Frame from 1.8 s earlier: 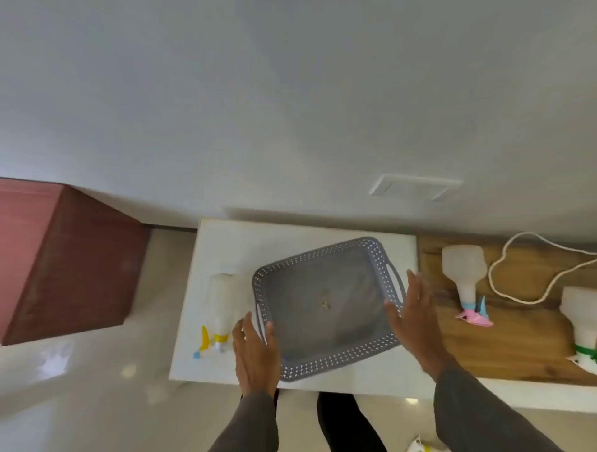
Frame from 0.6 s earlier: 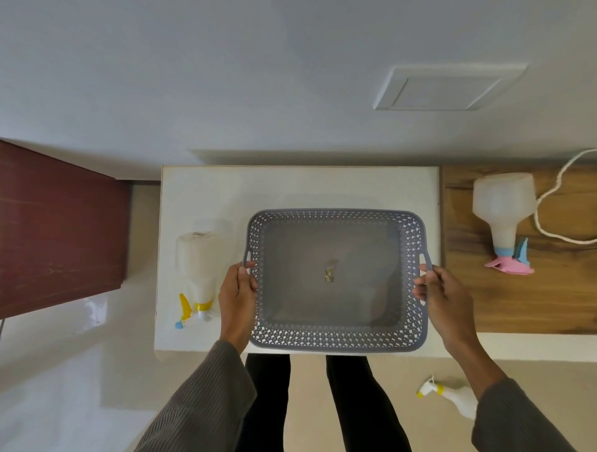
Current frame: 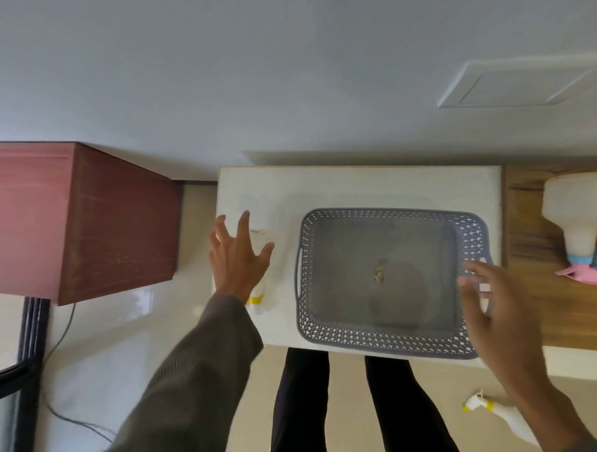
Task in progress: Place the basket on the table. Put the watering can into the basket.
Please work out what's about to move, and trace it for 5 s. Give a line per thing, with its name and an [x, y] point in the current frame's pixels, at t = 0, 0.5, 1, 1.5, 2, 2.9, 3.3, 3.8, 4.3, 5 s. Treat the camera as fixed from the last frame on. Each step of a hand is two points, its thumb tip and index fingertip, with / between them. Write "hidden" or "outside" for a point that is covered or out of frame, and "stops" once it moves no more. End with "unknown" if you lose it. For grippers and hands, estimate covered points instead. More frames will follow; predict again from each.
spray bottle with yellow trigger and blue nozzle: [255, 275] [217, 226] [309, 261] [333, 239] stops
spray bottle with pink head and blue collar: [575, 214] [575, 214] [575, 214] [575, 214] [575, 214] [575, 214] [575, 214] [580, 215] [554, 190] [396, 249]
left hand: [269, 245]/[244, 215] [239, 218]/[199, 194] [324, 304]/[272, 260] [345, 266]/[324, 224] [338, 262]/[320, 224] [291, 255]/[283, 215] outside [557, 208]/outside [591, 225]/[553, 175] [415, 275]/[376, 229]
right hand: [462, 278]/[464, 266] [320, 282]/[314, 274] [318, 209]/[310, 215] [328, 247]/[342, 227] [325, 248]/[335, 231] [433, 272]/[453, 250] [571, 290]/[592, 276] [580, 285]/outside [588, 264]/outside [409, 254]/[417, 236]

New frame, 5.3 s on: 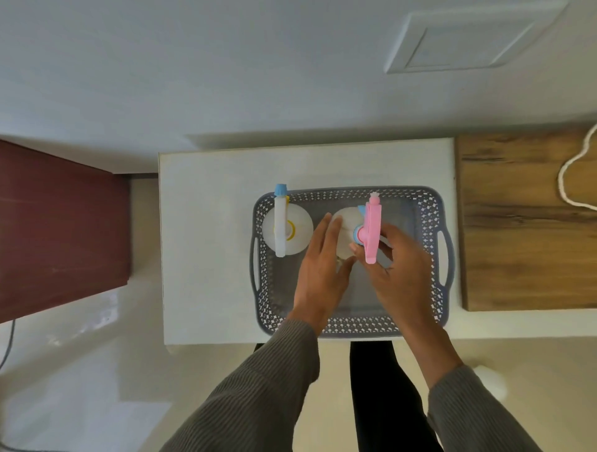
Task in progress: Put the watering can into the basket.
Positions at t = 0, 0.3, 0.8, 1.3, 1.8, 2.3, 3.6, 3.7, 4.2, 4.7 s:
spray bottle with green trigger and collar: outside outside outside outside outside outside [416, 235] [412, 233] stops
left hand: [352, 257]/[336, 218] [344, 252]/[333, 210] [353, 264]/[333, 220] [593, 296]/outside outside outside [411, 263]/[396, 217] [408, 259]/[395, 215] [406, 255]/[396, 214] [491, 385]/[499, 354]
right hand: [353, 244]/[362, 222] [348, 234]/[360, 213] [364, 244]/[392, 210] outside outside outside [420, 247]/[435, 225] [419, 241]/[431, 222] [417, 244]/[441, 213] [549, 351]/[568, 324]

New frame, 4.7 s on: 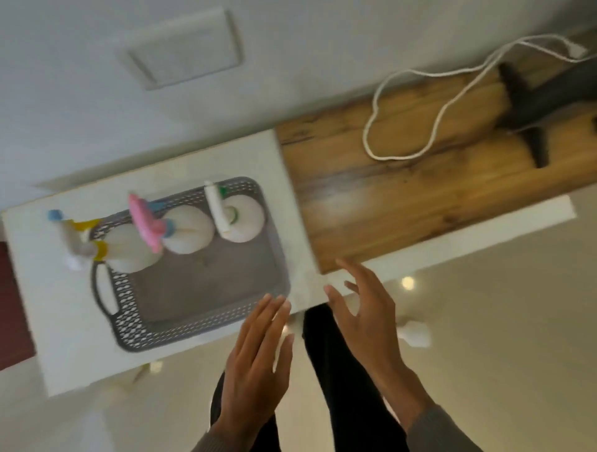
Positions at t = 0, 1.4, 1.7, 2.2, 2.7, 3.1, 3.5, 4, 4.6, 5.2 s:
spray bottle with yellow collar and yellow nozzle: [414, 334] [410, 340] [393, 364] [340, 439] [162, 360] [154, 304] [157, 303] [152, 305] [144, 310] [144, 310]
left hand: [289, 332]/[286, 303] [382, 341]/[376, 319] [378, 356]/[372, 337] outside [140, 434]/[94, 386] [131, 351]/[97, 310] [140, 332]/[117, 304] [138, 343]/[104, 314] outside outside
right hand: [327, 288]/[335, 260] [397, 341]/[394, 330] [387, 353]/[394, 346] outside [86, 438]/[81, 404] [87, 346]/[93, 322] [110, 337]/[112, 315] [107, 354]/[122, 312] outside outside/[59, 428]

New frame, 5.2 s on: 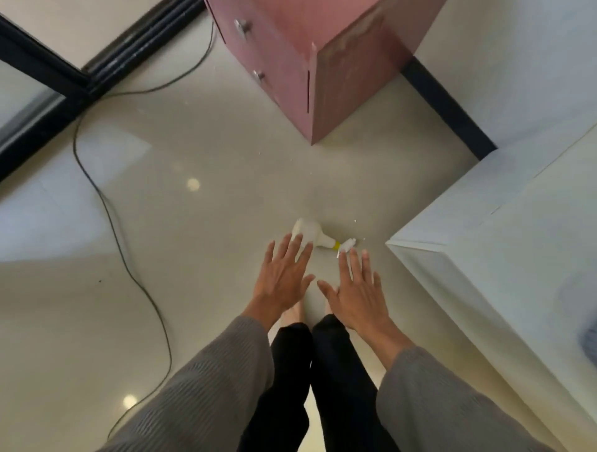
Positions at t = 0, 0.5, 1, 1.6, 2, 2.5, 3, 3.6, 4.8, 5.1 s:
spray bottle with white head and yellow collar: [313, 234] [318, 235] [323, 245] outside outside outside outside outside stops
left hand: [313, 272]/[309, 237] [306, 251]/[320, 221] [322, 267]/[308, 227] outside outside outside outside outside [188, 425]/[191, 392] [191, 418]/[196, 385]
right hand: [321, 278]/[346, 247] [324, 266]/[343, 249] [344, 255]/[359, 246] outside outside outside outside outside [234, 446]/[237, 402] [242, 421]/[244, 386]

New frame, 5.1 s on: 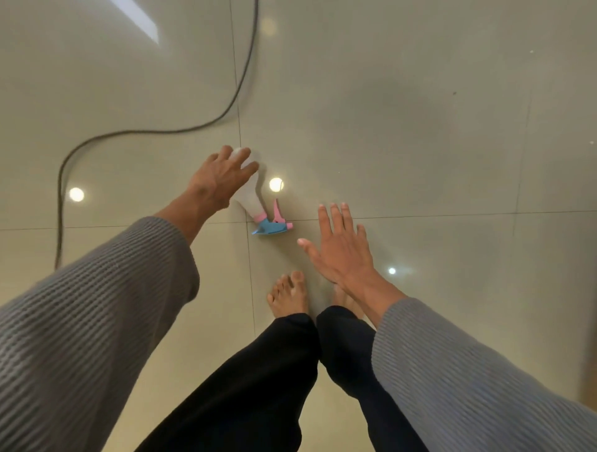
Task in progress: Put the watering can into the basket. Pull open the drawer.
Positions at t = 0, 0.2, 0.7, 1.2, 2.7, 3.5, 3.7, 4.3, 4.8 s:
spray bottle with blue head and pink collar: [247, 189] [256, 192] hidden hidden outside outside stops
left hand: [220, 195]/[252, 159] [242, 218]/[240, 166] unknown
right hand: [303, 237]/[324, 202] [325, 239]/[352, 212] unknown

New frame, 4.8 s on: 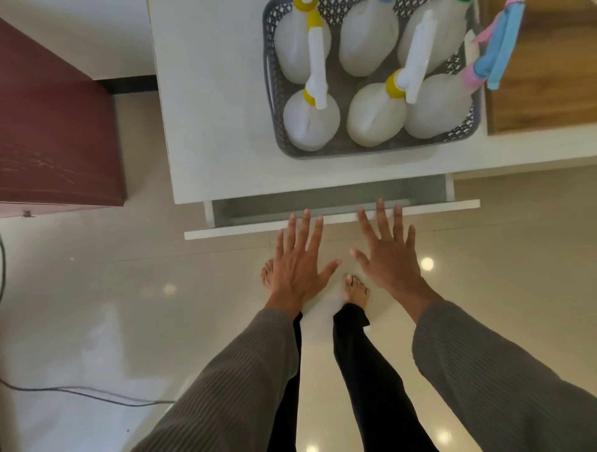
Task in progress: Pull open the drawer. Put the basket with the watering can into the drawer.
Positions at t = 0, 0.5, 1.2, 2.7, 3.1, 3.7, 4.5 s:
gray perforated plastic basket: [371, 71] [371, 71] [371, 71] [370, 75] [370, 73] [371, 79] [353, 220]
white wooden drawer: [333, 216] [338, 247] [344, 303] [342, 315] stops
left hand: [337, 259]/[316, 218] [349, 295]/[316, 254] [363, 375]/[326, 324] [257, 57]/[266, 62] [261, 51]/[276, 61] [265, 56]/[279, 67] [233, 195]/[255, 209]
right hand: [350, 250]/[363, 206] [351, 289]/[367, 244] [361, 363]/[380, 316] unknown

